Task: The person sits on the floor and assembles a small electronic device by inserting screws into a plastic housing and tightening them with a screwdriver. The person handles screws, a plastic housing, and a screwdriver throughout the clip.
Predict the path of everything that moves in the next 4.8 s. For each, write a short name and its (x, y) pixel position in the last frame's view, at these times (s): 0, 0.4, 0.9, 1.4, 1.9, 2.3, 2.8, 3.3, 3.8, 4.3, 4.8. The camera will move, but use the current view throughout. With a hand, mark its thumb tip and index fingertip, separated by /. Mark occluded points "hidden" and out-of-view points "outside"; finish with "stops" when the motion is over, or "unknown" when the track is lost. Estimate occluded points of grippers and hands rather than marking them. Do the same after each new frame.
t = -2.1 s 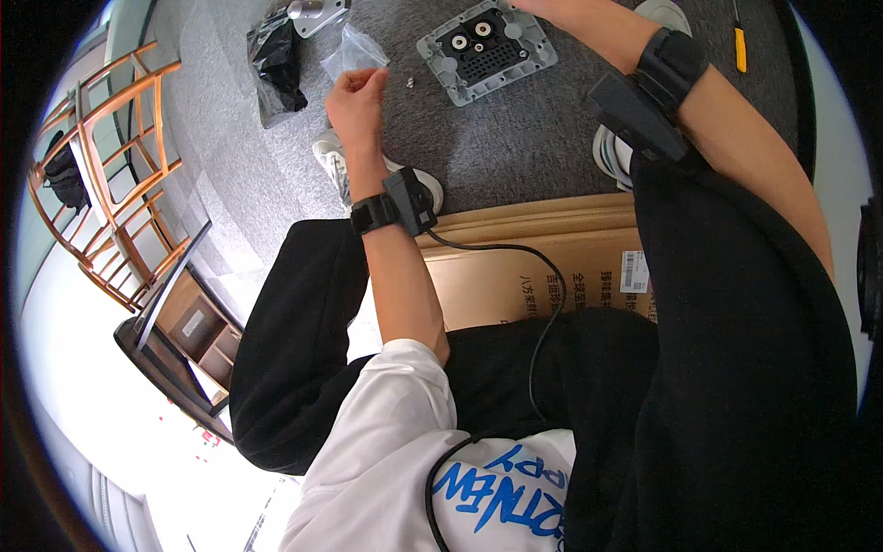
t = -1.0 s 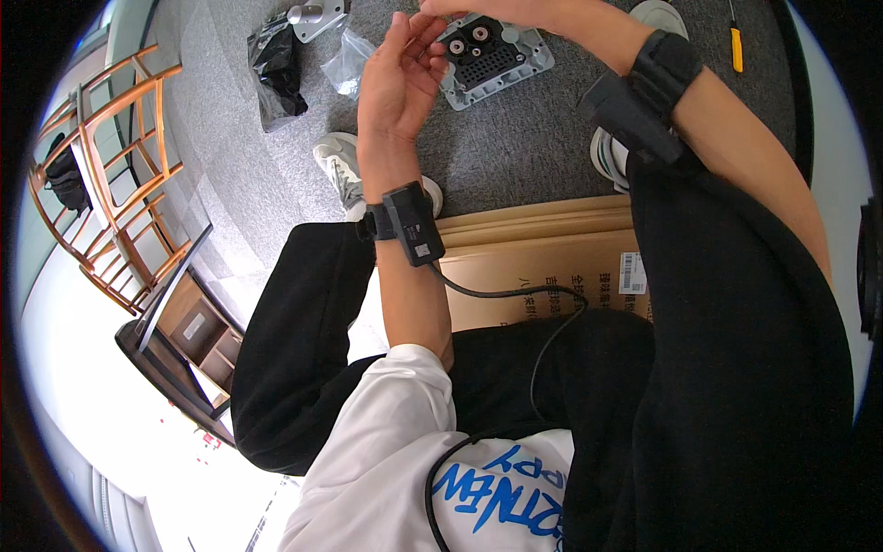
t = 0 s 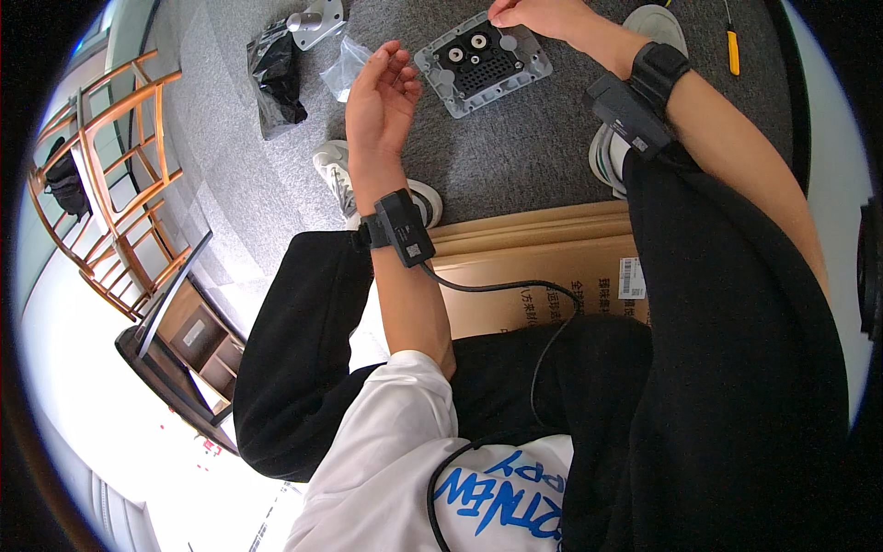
left hand: (380, 54)/(392, 44) (377, 57)/(390, 46) (377, 58)/(393, 45) (375, 59)/(391, 45) (375, 60)/(388, 46) (376, 61)/(388, 47) (369, 67)/(382, 54) (369, 75)/(381, 62) (399, 101)/(399, 92) (406, 103)/(397, 95) (416, 99)/(399, 94)

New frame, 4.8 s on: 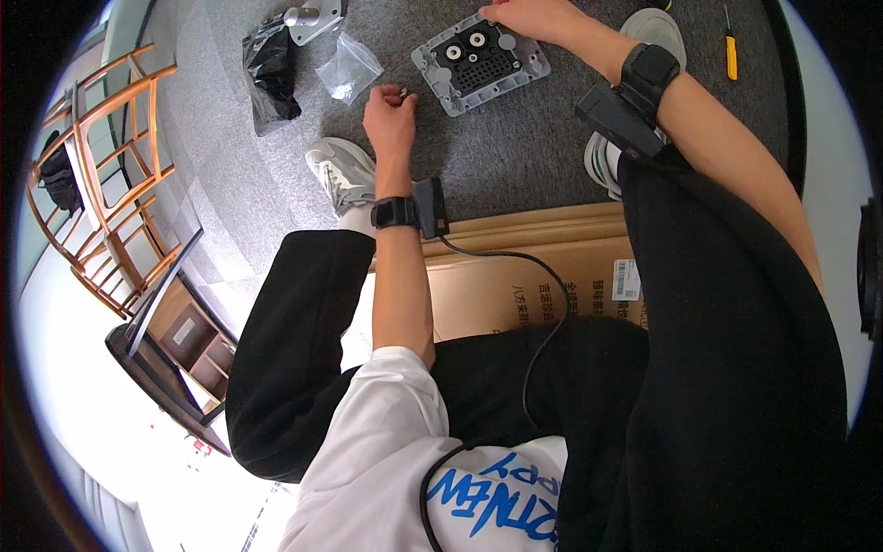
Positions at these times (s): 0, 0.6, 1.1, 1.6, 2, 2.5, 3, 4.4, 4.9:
small silver screw: (403, 95) hidden hidden hidden hidden (454, 57) (455, 67) (455, 67) hidden
left hand: (411, 98)/(395, 92) (394, 102)/(389, 101) (363, 79)/(368, 73) (367, 54)/(380, 48) (392, 50)/(403, 45) (441, 58)/(444, 53) (444, 65)/(447, 62) (446, 67)/(445, 59) (452, 67)/(450, 59)
right hand: (491, 14)/(501, 16) (485, 6)/(501, 6) outside outside outside outside outside outside outside

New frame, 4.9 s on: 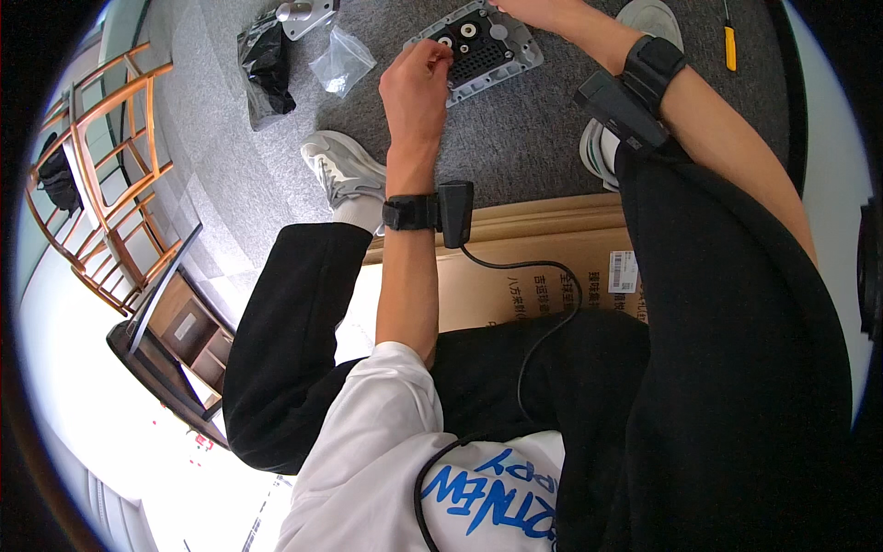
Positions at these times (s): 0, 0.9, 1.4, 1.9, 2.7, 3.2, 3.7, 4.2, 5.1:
small silver screw: (399, 82) (399, 82) (399, 82) (398, 77) (436, 9) (442, 15) (451, 18) (463, 20) (476, 41)
left hand: (446, 58)/(443, 50) (440, 56)/(430, 58) (392, 85)/(382, 86) (400, 79)/(389, 84) (409, 12)/(426, 15) (428, 18)/(445, 23) (437, 22)/(439, 13) (454, 27)/(450, 20) (480, 46)/(477, 39)
right hand: outside outside outside outside (443, 20)/(436, 16) (445, 17)/(441, 15) (454, 13)/(461, 12) outside/(458, 11) outside

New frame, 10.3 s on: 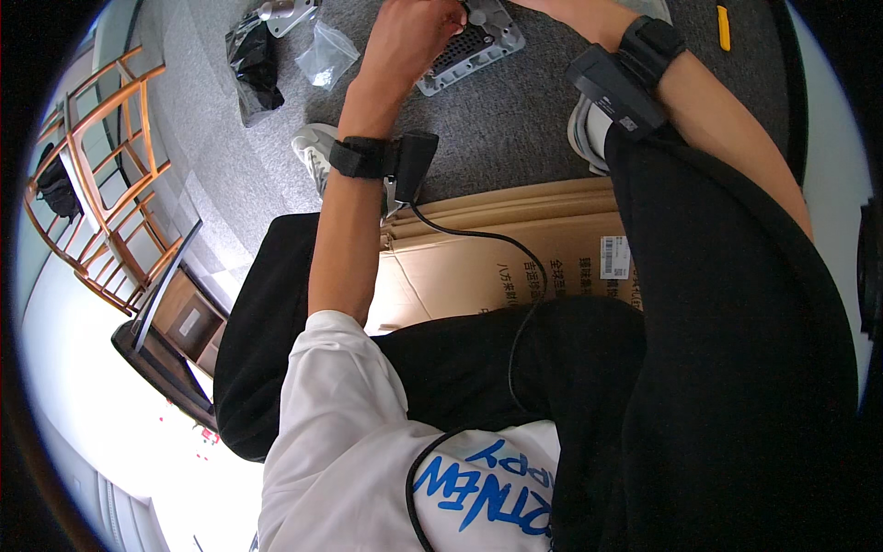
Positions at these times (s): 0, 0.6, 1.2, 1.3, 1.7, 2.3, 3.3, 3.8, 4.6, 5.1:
black and yellow screwdriver: hidden hidden outside outside outside outside (290, 75) (303, 74) (241, 143) (236, 134)
left hand: (453, 24)/(451, 19) (449, 22)/(455, 11) (391, 47)/(386, 49) (396, 45)/(398, 53) (408, 31)/(420, 48) (425, 28)/(423, 41) (434, 26)/(439, 43) (435, 25)/(443, 44) (369, 39)/(354, 31) (358, 32)/(347, 2)
right hand: outside outside outside outside outside outside (396, 11)/outside (408, 13)/outside (325, 63)/(301, 37) (292, 77)/(272, 55)

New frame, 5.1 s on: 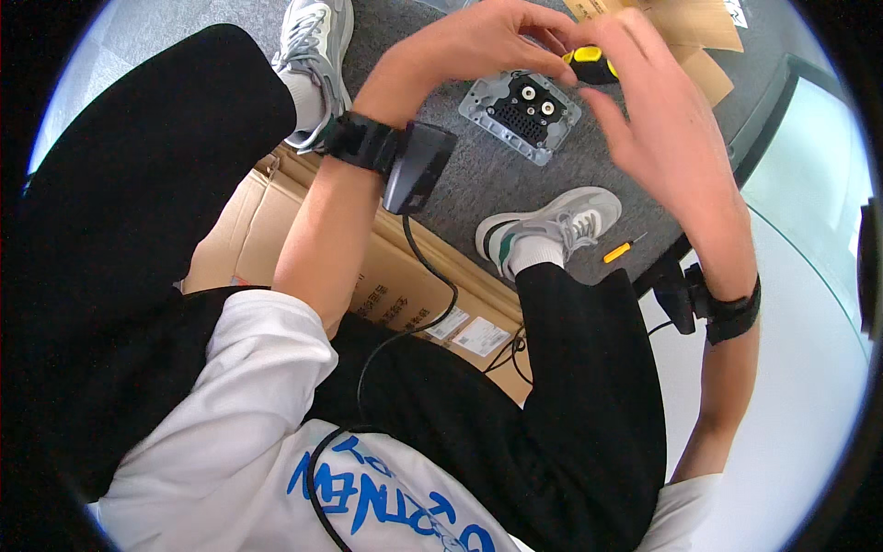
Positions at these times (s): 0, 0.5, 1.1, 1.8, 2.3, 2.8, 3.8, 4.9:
left hand: (563, 74)/(589, 57) (565, 73)/(584, 54) (569, 81)/(589, 61) (578, 101)/(589, 70) (575, 95)/(590, 63) (562, 77)/(580, 57) (559, 79)/(574, 63) (556, 76)/(563, 62)
right hand: (565, 58)/(589, 34) (587, 80)/(599, 44) (618, 95)/(634, 66) (605, 87)/(619, 60) (603, 89)/(628, 64) (601, 77)/(623, 45) (600, 82)/(622, 59) (614, 85)/(639, 62)

